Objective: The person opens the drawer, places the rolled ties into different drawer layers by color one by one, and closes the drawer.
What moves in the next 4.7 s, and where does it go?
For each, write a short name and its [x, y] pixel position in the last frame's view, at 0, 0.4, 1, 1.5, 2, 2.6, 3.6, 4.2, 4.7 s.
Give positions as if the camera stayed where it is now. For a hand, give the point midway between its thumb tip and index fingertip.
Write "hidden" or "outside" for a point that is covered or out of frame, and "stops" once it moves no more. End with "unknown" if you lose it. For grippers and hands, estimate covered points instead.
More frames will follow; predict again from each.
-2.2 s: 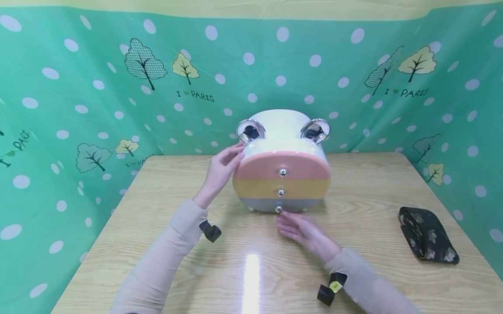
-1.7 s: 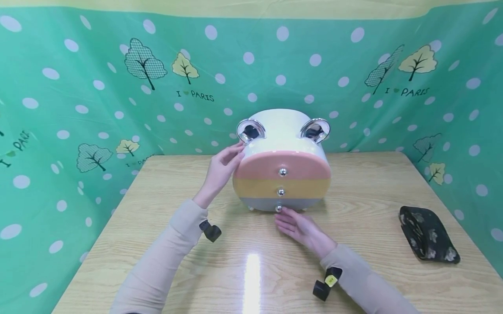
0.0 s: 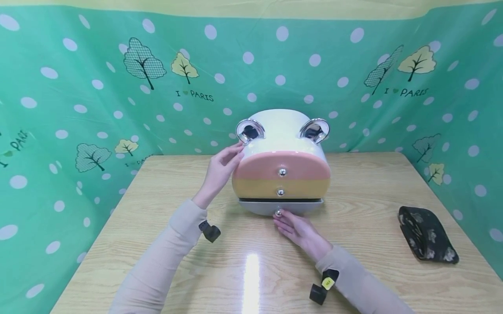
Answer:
gray drawer with silver knob: [280, 207] [280, 209] [280, 211] [280, 214] [281, 218] [281, 223] [282, 229] [283, 233] [282, 235]
right hand: [277, 213] [278, 216] [278, 220] [277, 224] [277, 229] [278, 239] [279, 251] [281, 258] [281, 261]

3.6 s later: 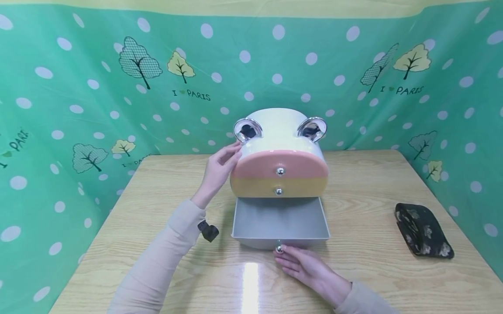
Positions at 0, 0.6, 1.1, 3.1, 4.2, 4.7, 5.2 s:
right hand: [277, 249] [279, 256] [279, 259] [322, 241] [391, 208] [416, 207] [430, 211]

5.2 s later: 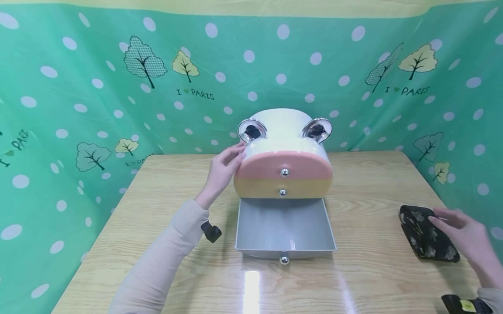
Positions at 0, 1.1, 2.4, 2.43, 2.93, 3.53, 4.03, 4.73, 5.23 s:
rolled dark floral tie: [428, 233] [428, 233] [424, 233] [425, 233] [419, 235] [406, 232] [391, 230] [379, 221] [366, 224]
right hand: [436, 213] [435, 219] [424, 219] [424, 218] [423, 220] [404, 213] [391, 207] [374, 202] [362, 204]

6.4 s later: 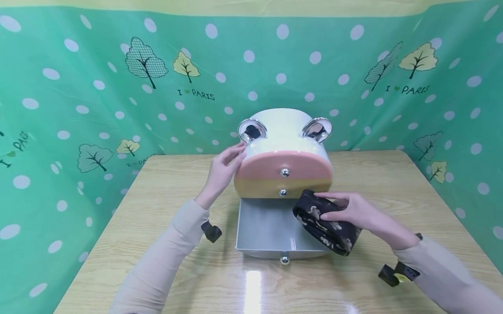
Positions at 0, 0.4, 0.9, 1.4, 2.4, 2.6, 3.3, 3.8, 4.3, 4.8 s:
rolled dark floral tie: [326, 223] [316, 224] [310, 227] [306, 226] [300, 224] [299, 224] [297, 227] stops
right hand: [317, 206] [306, 207] [299, 210] [297, 211] [295, 211] [294, 212] [295, 215] [299, 219] [302, 220] [309, 219]

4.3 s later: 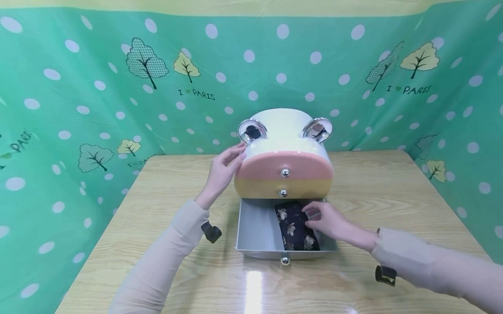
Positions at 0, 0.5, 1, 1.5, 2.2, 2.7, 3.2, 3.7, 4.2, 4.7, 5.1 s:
gray drawer with silver knob: [278, 234] [278, 234] [278, 234] [278, 234] [278, 234] [278, 234] [278, 234] [279, 233] [280, 229] [280, 225] [281, 221]
right hand: [303, 220] [310, 220] [309, 232] [303, 256] [295, 279] [289, 277] [286, 270] [285, 264] [284, 254] [282, 245] [282, 237]

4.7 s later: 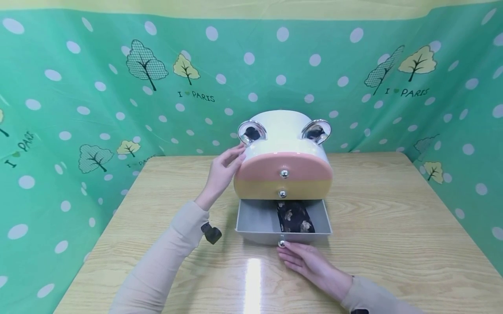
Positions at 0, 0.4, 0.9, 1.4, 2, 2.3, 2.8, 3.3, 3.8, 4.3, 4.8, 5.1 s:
gray drawer with silver knob: [279, 226] [280, 223] [281, 218] [282, 214] [282, 212] [282, 211] [282, 209] stops
right hand: [281, 246] [281, 238] [281, 230] [281, 225] [281, 221] [281, 219] [281, 217] stops

